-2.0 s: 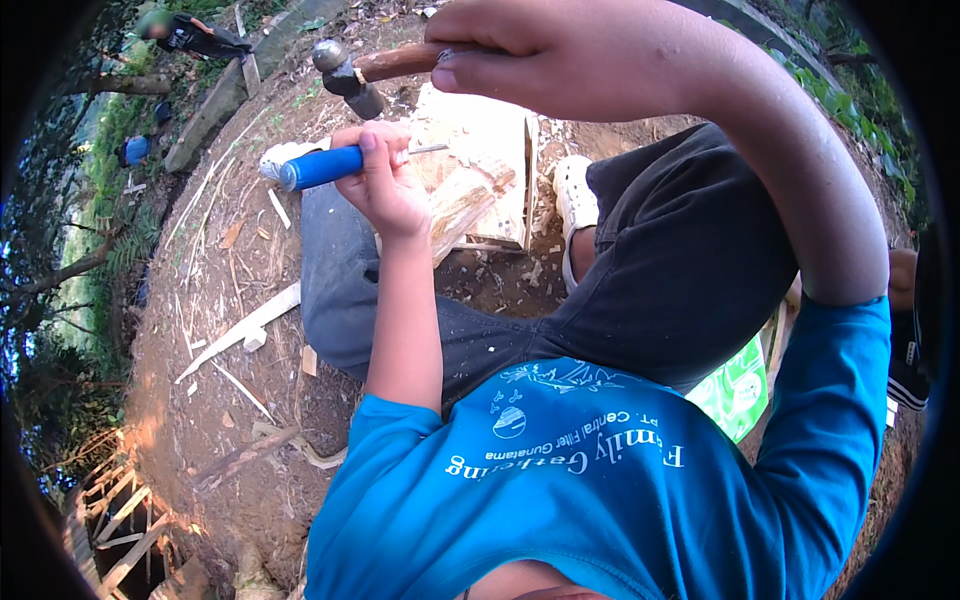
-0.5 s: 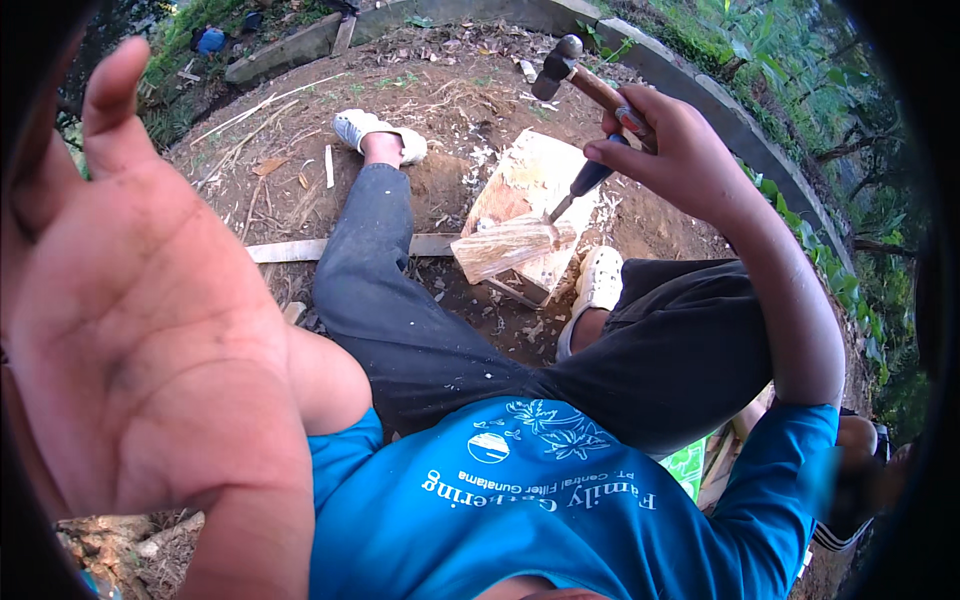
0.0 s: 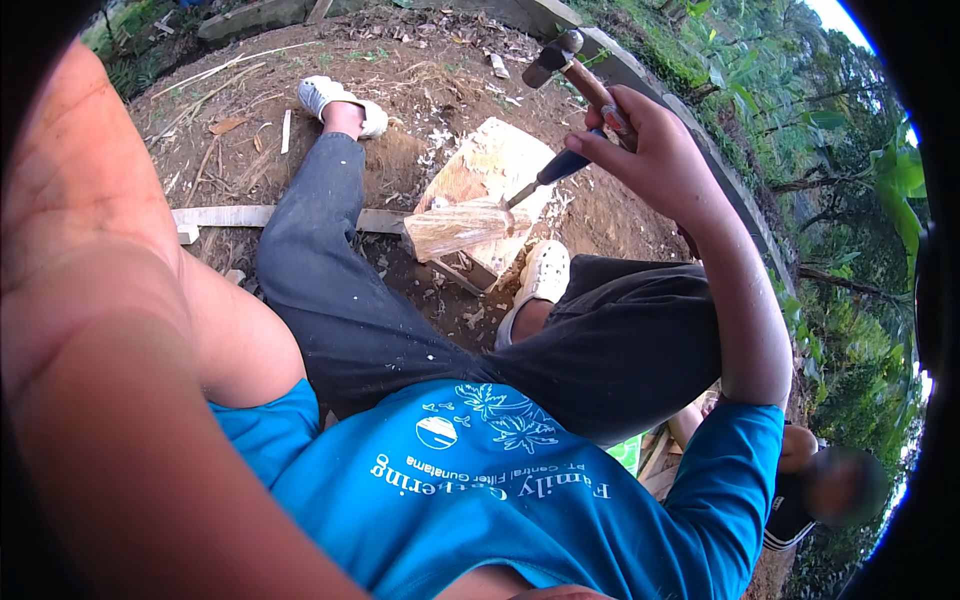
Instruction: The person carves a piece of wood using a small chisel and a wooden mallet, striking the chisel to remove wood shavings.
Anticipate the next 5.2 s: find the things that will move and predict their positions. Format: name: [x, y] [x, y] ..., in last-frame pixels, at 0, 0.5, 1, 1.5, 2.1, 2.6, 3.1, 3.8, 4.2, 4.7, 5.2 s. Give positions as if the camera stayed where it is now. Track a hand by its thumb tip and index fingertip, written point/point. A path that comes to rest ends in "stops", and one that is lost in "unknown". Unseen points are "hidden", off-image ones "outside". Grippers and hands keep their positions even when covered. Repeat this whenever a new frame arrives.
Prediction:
ball-peen hammer with wooden handle: [594, 91] [593, 91] [593, 92] [611, 87] [628, 101] [624, 102] [628, 104] [639, 114] [657, 117] stops
blue-handled chisel: [552, 171] [554, 172] [553, 172] [560, 156] [569, 157] [568, 159] [570, 157] [581, 162] [596, 163] stops
right hand: [570, 144]/[602, 131] [570, 145]/[607, 134] [568, 142]/[608, 132] [571, 122]/[594, 108] [581, 110]/[612, 110] [579, 112]/[605, 111] [577, 109]/[605, 113] [595, 125]/[627, 120] [615, 135]/[630, 127] stops

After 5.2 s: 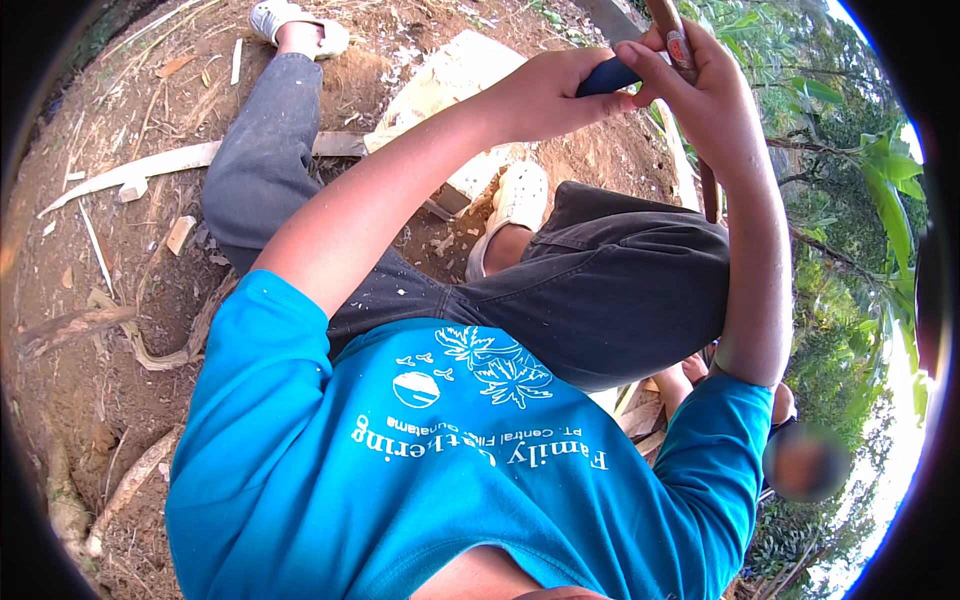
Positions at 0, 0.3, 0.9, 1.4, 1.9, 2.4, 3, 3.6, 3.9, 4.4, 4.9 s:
ball-peen hammer with wooden handle: [677, 42] [672, 40] [647, 17] [641, 18] [692, 95] [784, 137] [722, 91] [693, 85] [737, 72] [742, 236] [745, 246]
blue-handled chisel: [597, 79] [585, 89] [582, 89] [587, 83] [580, 75] [583, 78] [579, 72] [582, 74] [584, 69] [589, 71] [592, 67]
left hand: [629, 106]/[629, 77] [610, 110]/[605, 68] [393, 31]/[403, 21] [616, 99]/[608, 79] [610, 91]/[586, 81] [609, 96]/[585, 86] [607, 91]/[580, 83] [609, 92]/[586, 84] [611, 94]/[586, 84] [617, 93]/[588, 82] [612, 89]/[587, 76]
right hand: [627, 53]/[641, 50] [624, 55]/[640, 53] [609, 48]/[640, 58] [610, 49]/[644, 56] [711, 110]/[689, 97] [767, 108]/[751, 92] [731, 104]/[715, 90] [690, 105]/[686, 98] [733, 95]/[719, 85] [725, 94]/[707, 95] [731, 106]/[717, 117]

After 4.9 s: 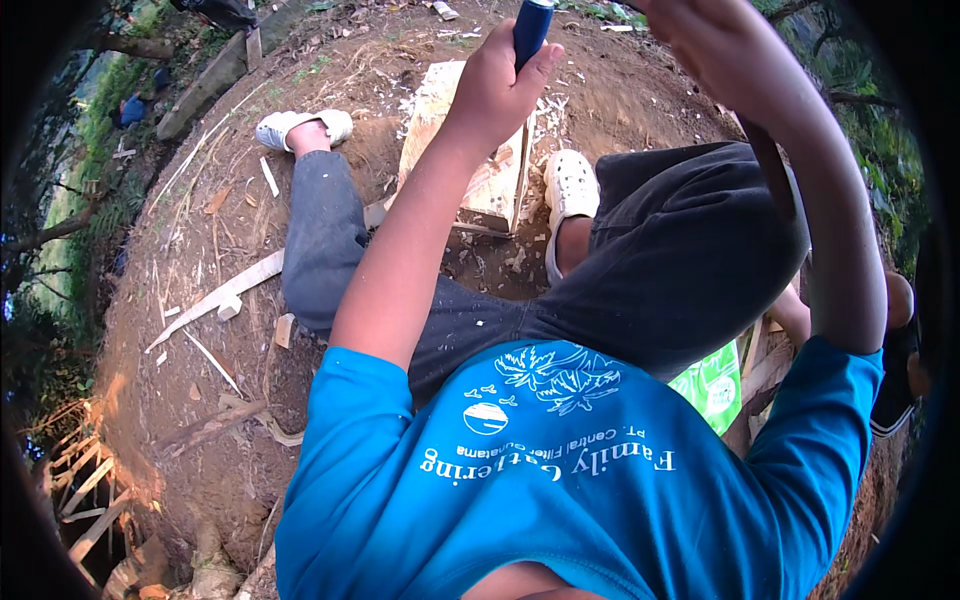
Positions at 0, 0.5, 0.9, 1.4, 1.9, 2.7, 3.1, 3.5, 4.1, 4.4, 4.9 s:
ball-peen hammer with wooden handle: [761, 147] [740, 141] [726, 116] [734, 124] [725, 124] [699, 132] [714, 130] [676, 58] [687, 45] [727, 107] [734, 131]
blue-handled chisel: [528, 42] [537, 43] [562, 45] [454, 48] [451, 59] [460, 63] [482, 52] [523, 45] [530, 46] [589, 70] [479, 48]
left hand: [557, 51]/[533, 52] [555, 48]/[538, 46] [579, 51]/[563, 43] [472, 12]/[468, 42] [478, 29]/[470, 55] [484, 43]/[477, 66] [518, 40]/[506, 68] [549, 36]/[528, 53] [570, 42]/[552, 51] [613, 83]/[588, 76] [538, 9]/[528, 31]
right hand: outside/[645, 18] outside/[628, 18] outside outside outside outside outside outside outside/[636, 15] outside outside

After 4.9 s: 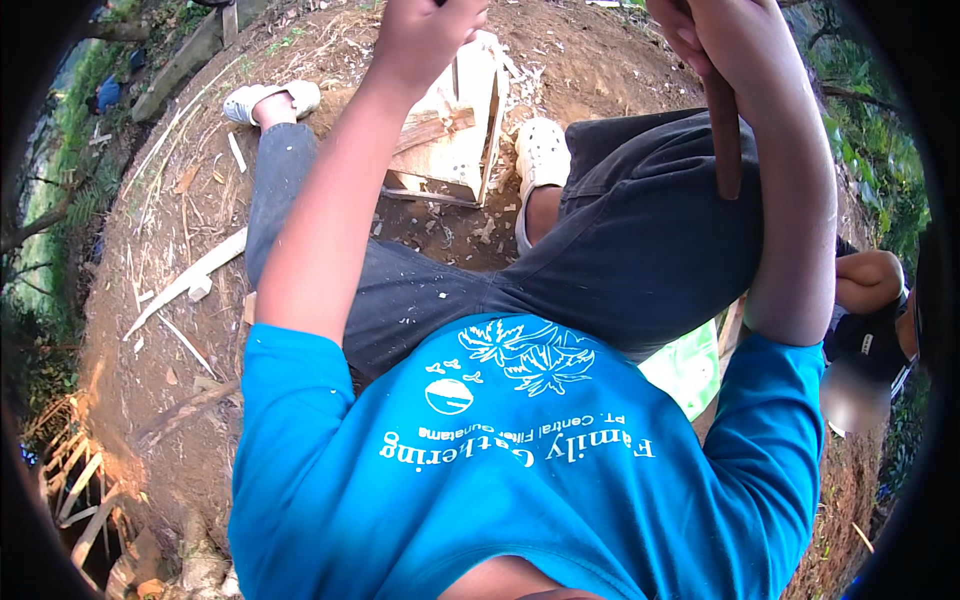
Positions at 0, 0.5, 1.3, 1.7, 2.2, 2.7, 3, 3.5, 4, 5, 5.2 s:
ball-peen hammer with wooden handle: [720, 93] [710, 95] [682, 156] [656, 35] [680, 42] [690, 19] [672, 30] [660, 30] outside outside outside
blue-handled chisel: [441, 7] [420, 34] [449, 34] [514, 42] [530, 43] [365, 46] [344, 50] [385, 36] [420, 18] [321, 98] [317, 111]
left hand: outside [452, 8]/[443, 28] [481, 24]/[465, 36] [551, 51]/[529, 46] [578, 60]/[556, 48] outside/[371, 20] [324, 8]/[335, 37] [395, 11]/[396, 20] [448, 9]/[438, 21] [301, 76]/[318, 86] [270, 101]/[288, 104]
right hand: outside outside outside [629, 22]/[595, 3] [690, 38]/[655, 22] [687, 23]/[641, 5] [662, 37]/[619, 16] [653, 37]/[611, 17] outside outside outside

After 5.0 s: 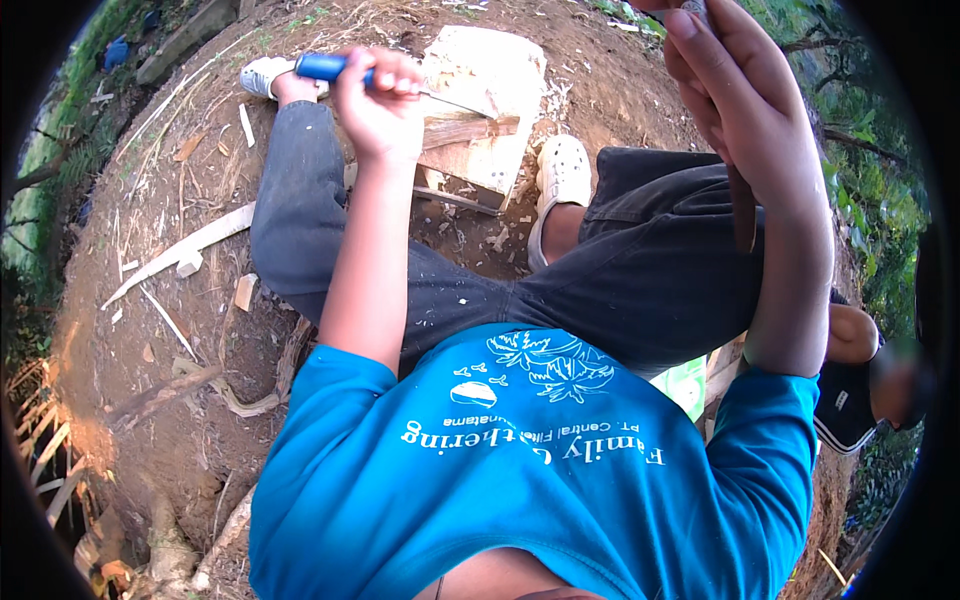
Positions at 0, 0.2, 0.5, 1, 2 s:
ball-peen hammer with wooden handle: [713, 60] [670, 35] [670, 44] [711, 15] outside
blue-handled chisel: [372, 79] [361, 93] [401, 48] [455, 36] [520, 17]
left hand: [356, 52]/[371, 67] [312, 73]/[332, 80] [395, 23]/[411, 31] [459, 8]/[454, 16] [564, 15]/[542, 17]
right hand: outside/[636, 2] [647, 27]/[621, 24] [648, 55]/[616, 41] outside outside

